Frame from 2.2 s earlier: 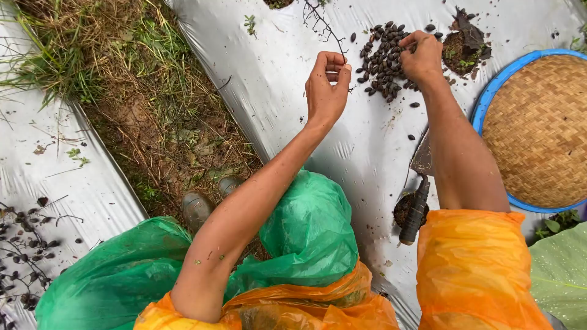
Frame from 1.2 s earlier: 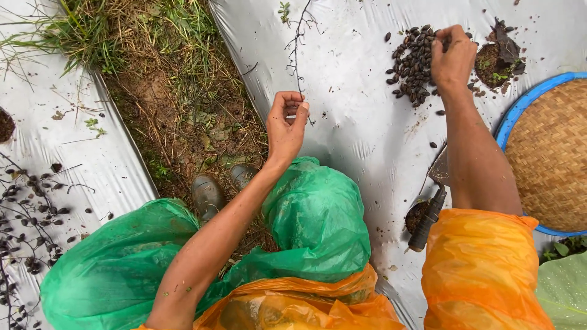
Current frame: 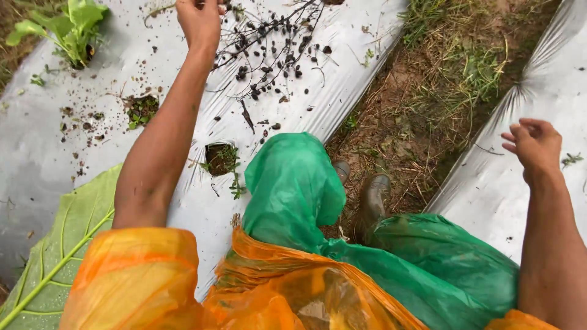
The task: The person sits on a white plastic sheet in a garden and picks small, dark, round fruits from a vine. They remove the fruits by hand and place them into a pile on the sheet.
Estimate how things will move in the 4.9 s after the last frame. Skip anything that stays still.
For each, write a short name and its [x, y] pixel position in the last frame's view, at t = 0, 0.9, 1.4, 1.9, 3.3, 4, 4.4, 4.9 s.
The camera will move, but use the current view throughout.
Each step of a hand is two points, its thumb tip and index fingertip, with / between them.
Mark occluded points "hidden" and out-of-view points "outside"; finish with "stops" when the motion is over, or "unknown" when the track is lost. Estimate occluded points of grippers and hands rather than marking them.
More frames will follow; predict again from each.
left hand: outside [316, 43]/[315, 48] [308, 45]/[313, 48] [313, 36]/[316, 37] [296, 100]/[295, 97] [311, 58]/[311, 64] [318, 65]/[315, 67] [311, 73]/[309, 74]
right hand: [513, 124]/[518, 121] [320, 54]/[318, 59] [338, 56]/[340, 53] [308, 56]/[311, 67] [319, 77]/[316, 80] [318, 67]/[313, 75] [315, 74]/[313, 81] [317, 78]/[312, 83]

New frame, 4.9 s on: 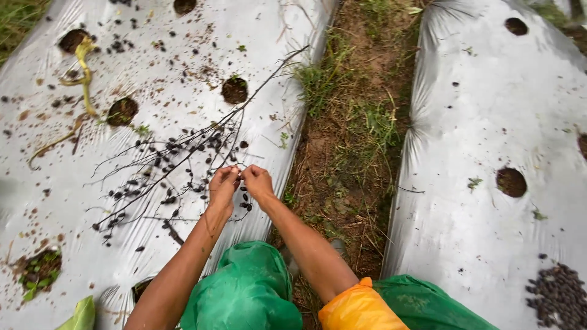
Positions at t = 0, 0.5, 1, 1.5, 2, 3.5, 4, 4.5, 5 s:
left hand: [235, 167]/[234, 167] [232, 165]/[230, 166] [226, 170]/[224, 169] [226, 168]/[225, 168] [226, 167]/[226, 166] [241, 152]/[240, 152] [251, 167]/[251, 164] [252, 164]/[247, 163] [251, 162]/[247, 162]
right hand: [243, 171]/[240, 176] [237, 175]/[238, 176] [235, 180]/[231, 183] [237, 177]/[231, 180] [242, 172]/[239, 180] [253, 168]/[245, 174] [257, 167]/[249, 173] [257, 164]/[255, 169] [264, 167]/[261, 165]

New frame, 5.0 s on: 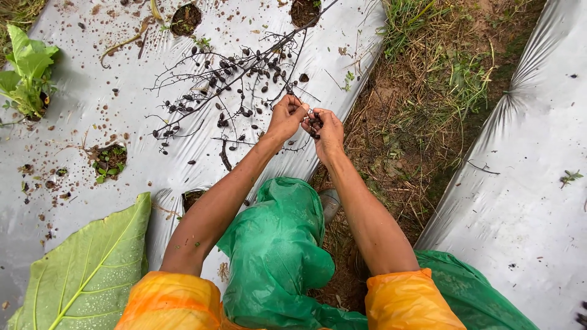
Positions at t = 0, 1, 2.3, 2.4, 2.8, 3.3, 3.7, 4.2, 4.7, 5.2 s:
handful of small dark fruits: [316, 125] [312, 133] [317, 141] [314, 141] [301, 126] [308, 128] [290, 136] [280, 131] [288, 133] [294, 139]
left hand: [305, 105]/[301, 104] [299, 101]/[296, 100] [272, 85]/[269, 86] [274, 80]/[271, 82] [285, 80]/[281, 81] [286, 77]/[284, 81] [296, 73]/[298, 71] [282, 67]/[283, 72] [279, 119]/[285, 113] [290, 130]/[289, 126]
right hand: [318, 113]/[316, 111] [313, 121]/[312, 122] [318, 130]/[314, 130] [315, 130]/[309, 132] [295, 105]/[295, 110] [303, 116]/[308, 116] [296, 119]/[288, 120] [282, 121]/[277, 120] [291, 120]/[285, 118] [289, 132]/[291, 126]

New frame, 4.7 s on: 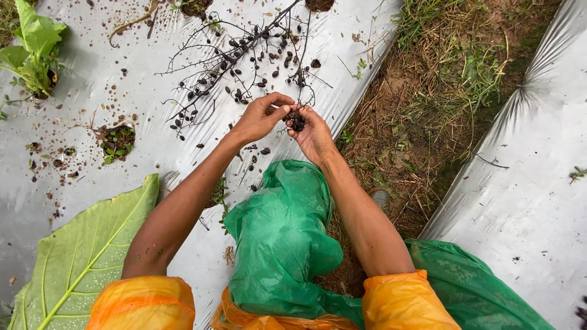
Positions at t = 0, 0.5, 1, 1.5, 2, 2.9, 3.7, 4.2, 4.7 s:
branch with small dark fruits: [237, 60] [237, 60] [237, 59] [243, 60] [244, 56] [242, 58] [251, 56] stops
handful of small dark fruits: [295, 122] [301, 129] [303, 131] [311, 131] [313, 128] [319, 135] [320, 143] stops
left hand: [288, 108]/[294, 102] [298, 119]/[297, 115] [304, 109]/[302, 107] [310, 107]/[307, 108] [313, 110]/[312, 107] [311, 117]/[312, 109] [305, 121]/[304, 122] [305, 125]/[306, 127] [306, 125]/[305, 127]
right hand: [299, 109]/[293, 107] [297, 121]/[299, 115] [301, 122]/[301, 119] [310, 123]/[311, 119] [317, 114]/[311, 116] [314, 118]/[310, 119] [312, 126]/[309, 131] stops

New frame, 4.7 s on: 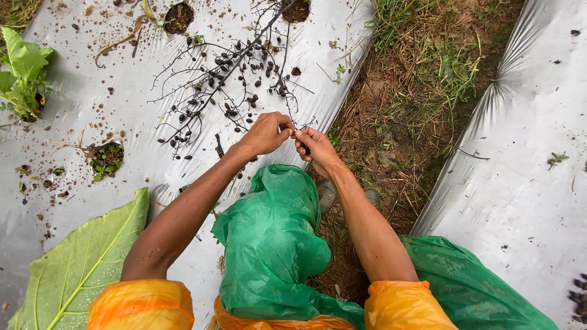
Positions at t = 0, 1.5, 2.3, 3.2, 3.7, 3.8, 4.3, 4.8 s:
branch with small dark fruits: [231, 72] [233, 79] [247, 70] stops
handful of small dark fruits: [305, 148] [346, 175] [575, 252] [539, 199] [506, 208] [507, 215] [503, 213] [494, 210]
left hand: [290, 131]/[289, 133] [357, 129]/[361, 131] [552, 205]/[558, 218] [540, 171]/[579, 176] [524, 190]/[539, 198] [530, 196]/[539, 209] [536, 216]/[528, 211] [527, 216]/[523, 212]
right hand: [297, 132]/[296, 135] [342, 158]/[339, 165] outside outside [541, 227]/[541, 228] [547, 228]/[546, 229] [570, 234]/[569, 233] [561, 236]/[548, 225]

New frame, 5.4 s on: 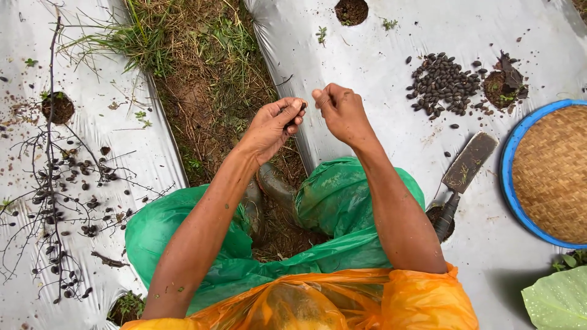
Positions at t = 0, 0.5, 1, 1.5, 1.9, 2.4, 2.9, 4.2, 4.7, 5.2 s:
handful of small dark fruits: [293, 117] [284, 115] [311, 134] [321, 133] [324, 131] [327, 129] [333, 133] [378, 98] [371, 105] [367, 98]
left hand: [301, 102]/[304, 105] [310, 112]/[307, 105] [317, 119]/[323, 119] [328, 121]/[331, 120] [328, 124]/[332, 119] [328, 125]/[336, 118] [335, 125]/[341, 119] [380, 90]/[392, 85] [372, 93]/[383, 93] [367, 84]/[377, 82]
right hand: [315, 89]/[320, 108] [307, 105]/[312, 113] [421, 67]/[425, 66] [447, 70]/[445, 66] [437, 64]/[434, 62] [437, 66]/[431, 62] [346, 123]/[346, 117] [384, 92]/[383, 85] [422, 66]/[421, 61] [394, 80]/[393, 80]

